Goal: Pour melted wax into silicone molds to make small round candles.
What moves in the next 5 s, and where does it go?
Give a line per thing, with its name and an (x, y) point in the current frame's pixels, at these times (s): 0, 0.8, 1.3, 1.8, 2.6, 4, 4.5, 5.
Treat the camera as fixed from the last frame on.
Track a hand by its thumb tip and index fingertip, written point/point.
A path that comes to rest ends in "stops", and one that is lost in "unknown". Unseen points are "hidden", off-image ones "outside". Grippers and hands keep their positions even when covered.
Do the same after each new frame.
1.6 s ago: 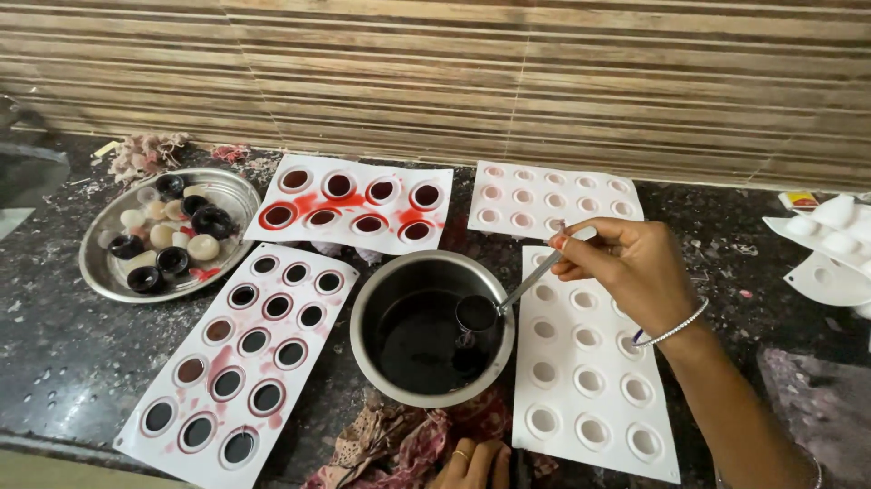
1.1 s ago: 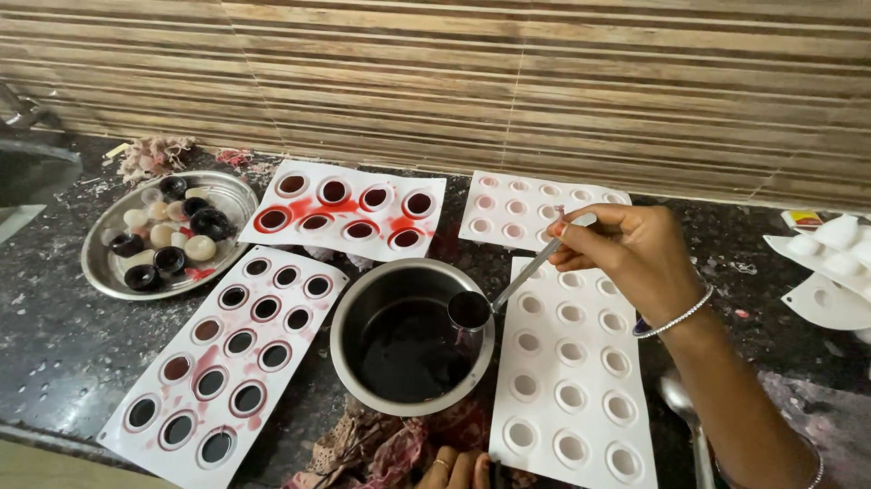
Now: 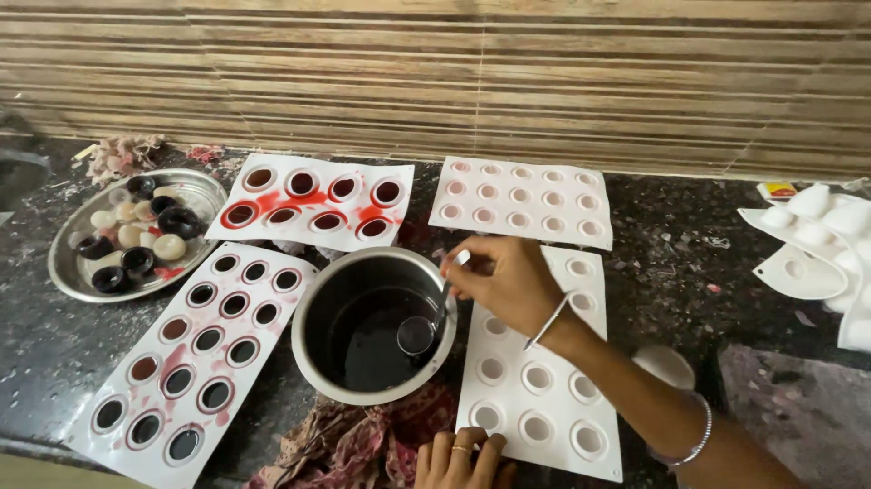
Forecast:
small steel ladle: (440, 311) (430, 333) stops
white fifteen-cavity silicone mold: (539, 353) (534, 341) (668, 319) (717, 280) (788, 222) stops
pink-tinged fifteen-cavity silicone mold: (520, 200) (520, 200) (520, 200) (520, 200) (527, 211) (564, 269) (557, 280) (555, 276)
left hand: (508, 463)/(495, 442) (498, 448)/(497, 437) (595, 408)/(606, 399) (647, 441)/(645, 436) (574, 438)/(574, 430) (505, 330)/(507, 323) (622, 431)/(632, 415) (543, 381)/(520, 361)
right hand: (447, 266)/(444, 264) (577, 287)/(591, 269) (721, 241)/(739, 205) unknown

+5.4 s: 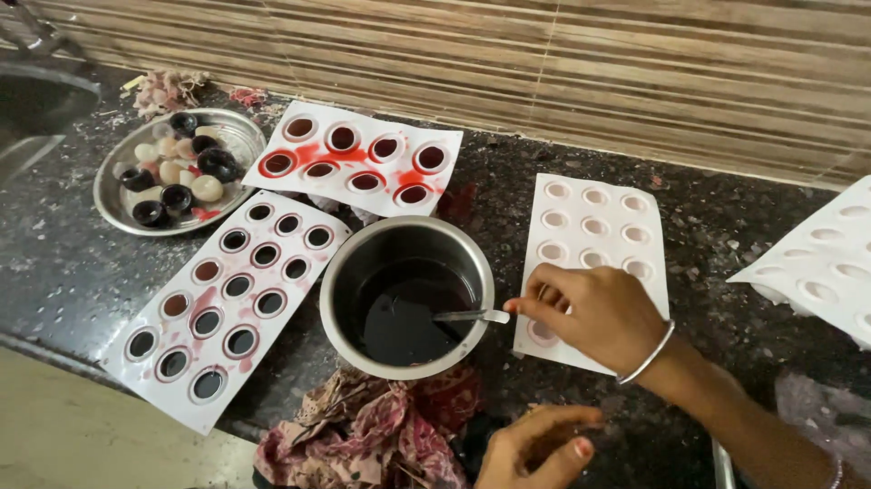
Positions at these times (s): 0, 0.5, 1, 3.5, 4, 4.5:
small steel ladle: (455, 316) (441, 294) (443, 282) (607, 163) (600, 161) (598, 160)
left hand: (579, 438)/(584, 415) (434, 451)/(427, 428) (432, 446)/(420, 431) unknown
right hand: (512, 304)/(531, 298) (464, 285)/(467, 268) (469, 247)/(465, 244) (684, 98)/(677, 101) (668, 108)/(661, 110) (654, 109)/(648, 110)

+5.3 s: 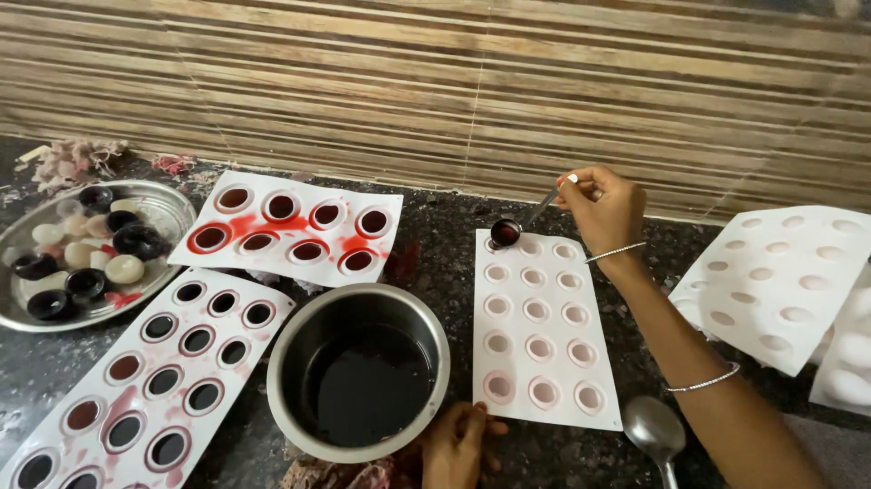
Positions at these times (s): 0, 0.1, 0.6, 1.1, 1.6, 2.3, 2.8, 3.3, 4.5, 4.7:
small steel ladle: (533, 213) (537, 215) (541, 219) (538, 225) (540, 241) (536, 260) (551, 255) (436, 304) (469, 290) (537, 235)
right hand: (566, 179)/(562, 180) (568, 180)/(564, 180) (566, 184)/(564, 186) (554, 200)/(557, 201) (550, 236)/(557, 230) (548, 279)/(553, 272) (577, 254)/(579, 249) (506, 274)/(501, 266) (535, 232)/(527, 234) (620, 182)/(611, 187)

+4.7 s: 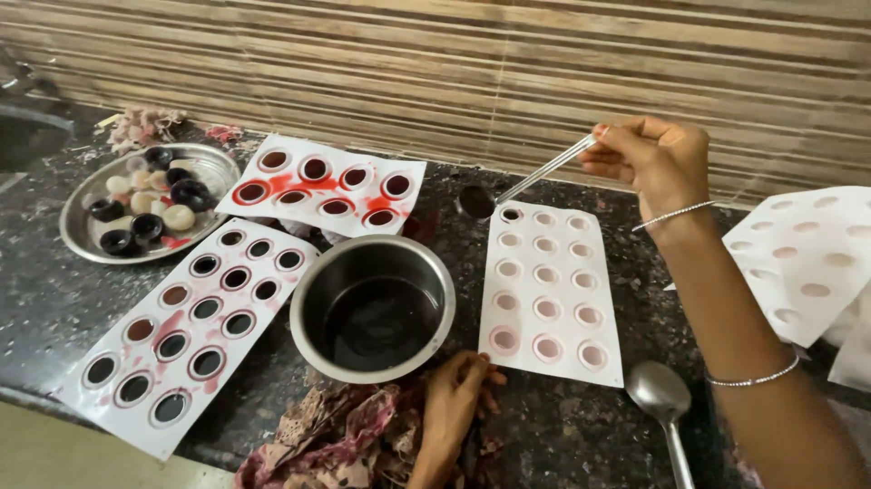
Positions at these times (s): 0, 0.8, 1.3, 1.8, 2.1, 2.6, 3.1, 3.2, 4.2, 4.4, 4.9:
small steel ladle: (528, 182) (560, 180) (545, 189) (538, 203) (536, 205) (473, 214) (410, 302) (410, 307) (544, 179) (556, 178) (555, 179)
right hand: (605, 129)/(598, 136) (602, 153)/(598, 155) (572, 176)/(573, 176) (553, 215)/(556, 208) (552, 227)/(556, 218) (548, 192)/(543, 191) (429, 296)/(431, 288) (430, 295)/(430, 287) (618, 128)/(609, 133) (620, 133)/(616, 140) (598, 153)/(593, 155)

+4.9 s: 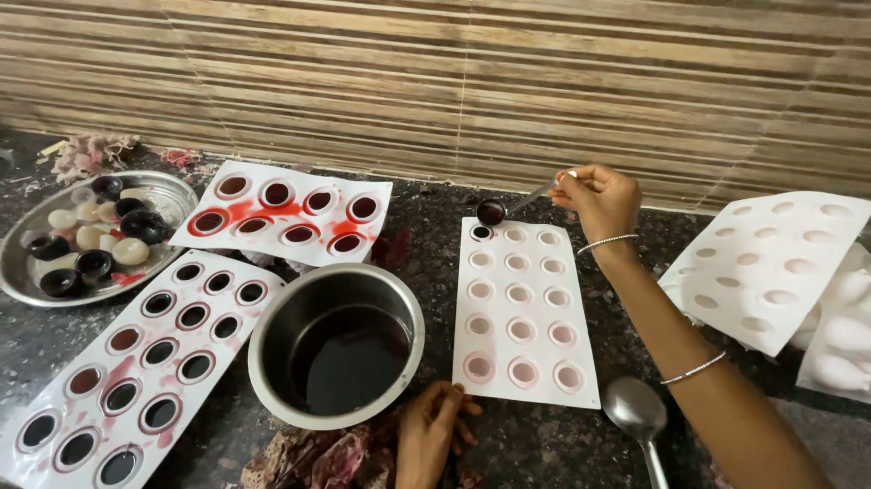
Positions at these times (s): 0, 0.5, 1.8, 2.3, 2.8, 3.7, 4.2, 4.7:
small steel ladle: (524, 201) (515, 208) (410, 280) (377, 340) (400, 324) (506, 228) (525, 224) (523, 227)
right hand: (564, 175)/(560, 177) (546, 190)/(544, 190) (475, 237)/(471, 237) (400, 329)/(400, 320) (443, 274)/(438, 273) (575, 169)/(567, 178) (576, 182)/(572, 188) (560, 195)/(559, 197)

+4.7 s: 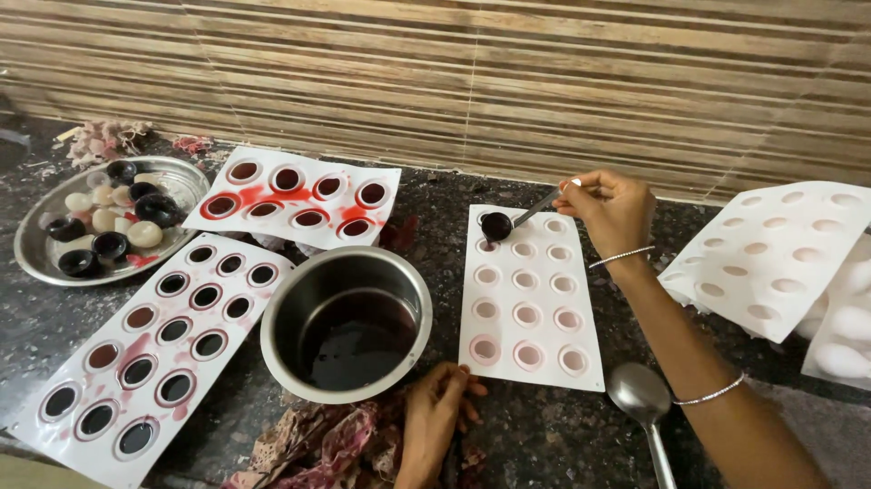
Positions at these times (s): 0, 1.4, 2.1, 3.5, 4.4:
small steel ladle: (529, 213) (505, 243) (489, 239) (400, 317) (527, 216)
right hand: (567, 182)/(566, 184) (530, 279)/(535, 269) (542, 254)/(543, 248) (450, 274)/(444, 275) (586, 180)/(583, 186)

